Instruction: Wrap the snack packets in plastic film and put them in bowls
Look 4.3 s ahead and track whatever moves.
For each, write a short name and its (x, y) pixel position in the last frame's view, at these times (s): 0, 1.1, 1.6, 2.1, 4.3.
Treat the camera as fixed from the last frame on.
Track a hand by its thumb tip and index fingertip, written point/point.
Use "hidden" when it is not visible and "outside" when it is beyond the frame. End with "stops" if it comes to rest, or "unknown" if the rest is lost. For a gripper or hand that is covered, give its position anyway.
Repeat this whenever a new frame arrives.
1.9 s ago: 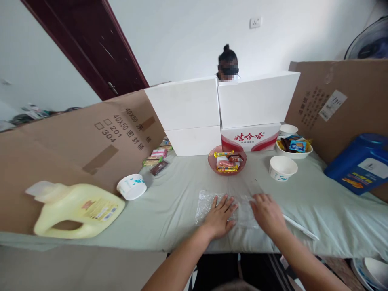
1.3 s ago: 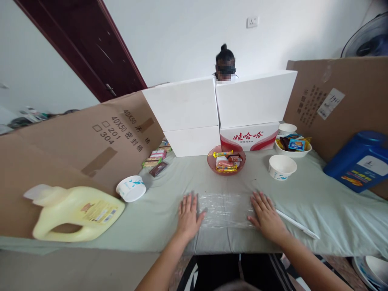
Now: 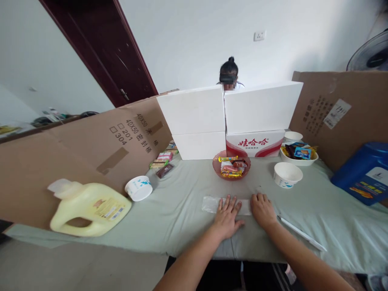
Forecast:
clear plastic film sheet: (233, 206) (237, 218) (234, 215) (232, 215) hidden
left hand: (242, 219)/(241, 202) (235, 216)/(238, 218) (228, 205)/(226, 196) (223, 206)/(225, 199) (225, 211)/(228, 207)
right hand: (254, 201)/(253, 201) (249, 227)/(243, 232) (246, 230)/(237, 219) (240, 234)/(239, 235) (284, 158)/(283, 168)

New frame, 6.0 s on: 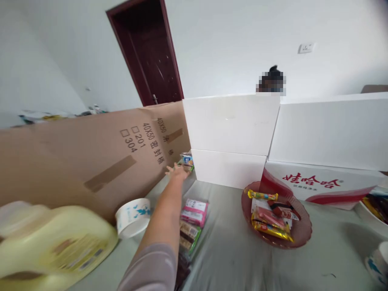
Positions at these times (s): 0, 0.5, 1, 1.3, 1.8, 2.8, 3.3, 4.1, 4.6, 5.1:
pink snack packet: (194, 212) (194, 212) (194, 212) (226, 244) (231, 265) (231, 253) outside outside outside outside
green-edged cracker packet: (186, 167) (191, 179) (210, 227) (268, 285) (192, 267) (174, 263) stops
clear plastic film sheet: hidden hidden (220, 233) outside (201, 279) (178, 277) stops
left hand: (191, 171)/(182, 165) (193, 186)/(191, 179) (210, 236)/(213, 211) (254, 282)/(256, 259) (185, 249)/(188, 245) (248, 275)/(252, 268) outside outside outside outside

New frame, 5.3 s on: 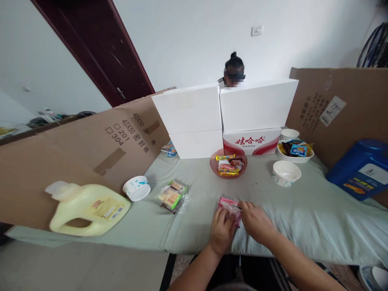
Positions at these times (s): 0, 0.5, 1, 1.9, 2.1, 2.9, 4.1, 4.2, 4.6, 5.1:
clear plastic film sheet: (230, 209) (231, 212) (230, 213) (234, 226) (232, 227) (224, 217) (231, 217) (231, 217) (232, 212) (236, 213)
pink snack packet: (230, 209) (230, 211) (230, 212) (233, 210) (233, 207) (232, 162) (227, 164) stops
white and metal tongs: (243, 207) (280, 217) (292, 224) stops
left hand: (235, 221)/(235, 215) (212, 211)/(212, 208) (219, 210)/(220, 202) (230, 221)/(234, 203) (229, 214)/(233, 203) (228, 164)/(231, 153) (209, 221)/(209, 223) (212, 216)/(212, 218) (215, 202)/(215, 202) (233, 219)/(236, 211)
right hand: (243, 212)/(238, 207) (281, 219)/(266, 213) (240, 217)/(243, 214) (251, 238)/(243, 205) (252, 243)/(243, 206) (252, 243)/(244, 206) (261, 234)/(254, 226) (257, 230)/(251, 215) (255, 210)/(250, 205) (255, 205)/(253, 206)

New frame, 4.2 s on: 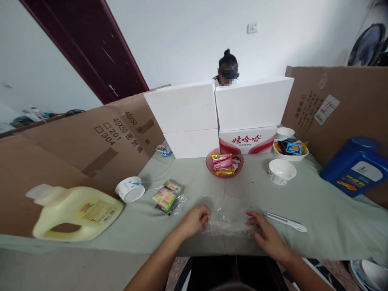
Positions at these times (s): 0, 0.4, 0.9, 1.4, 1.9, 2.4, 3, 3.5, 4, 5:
clear plastic film sheet: (227, 217) (229, 212) (233, 212) (237, 215) (225, 214) (231, 216) (229, 207) (236, 210) (231, 211) (234, 215)
left hand: (208, 216)/(208, 218) (211, 202)/(211, 202) (229, 219)/(232, 211) (234, 239)/(241, 220) (214, 228)/(212, 204) (202, 231)/(208, 231) (203, 201)/(204, 200) (237, 221)/(235, 203) (228, 223)/(224, 206) unknown
right hand: (253, 229)/(247, 215) (252, 209)/(246, 204) (252, 204)/(250, 205) (254, 203)/(250, 198) (236, 225)/(240, 204) (261, 235)/(254, 230) (254, 201)/(254, 203) (254, 202)/(254, 202) (254, 203)/(252, 204) (242, 222)/(237, 208)

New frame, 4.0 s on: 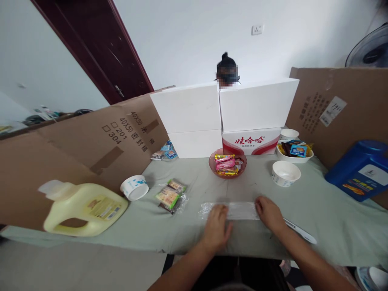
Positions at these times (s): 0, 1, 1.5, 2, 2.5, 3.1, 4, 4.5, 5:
clear plastic film sheet: (233, 211) (237, 215) (238, 219) (238, 215) (231, 209) (231, 206) hidden hidden hidden
right hand: (257, 204)/(255, 205) (245, 223)/(240, 208) (248, 228)/(239, 218) (244, 231)/(239, 229) (234, 206)/(231, 205) (232, 200)/(233, 202) unknown

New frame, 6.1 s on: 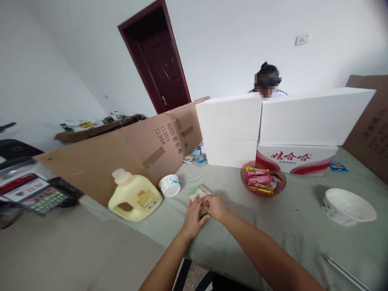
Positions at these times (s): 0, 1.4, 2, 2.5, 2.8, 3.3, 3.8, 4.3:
green-edged cracker packet: (200, 200) (260, 230) (263, 236) (263, 237) (262, 238) (265, 240) stops
clear plastic film sheet: (201, 198) (259, 227) (262, 232) (262, 234) (262, 235) (260, 236) (262, 235) (266, 252)
white and metal tongs: (349, 273) (349, 273) (349, 273) (286, 238) (283, 245) outside stops
left hand: (207, 211)/(206, 201) (264, 230)/(248, 207) (268, 247)/(276, 241) (268, 250)/(276, 244) (267, 246)/(267, 236) (215, 214)/(212, 211) (249, 228)/(251, 218) (235, 277)/(240, 281)
right hand: (200, 205)/(201, 201) (278, 238)/(274, 234) (298, 245)/(292, 237) (289, 244)/(281, 237) (293, 252)/(280, 247) (332, 269)/(324, 260) (287, 251)/(282, 236) outside

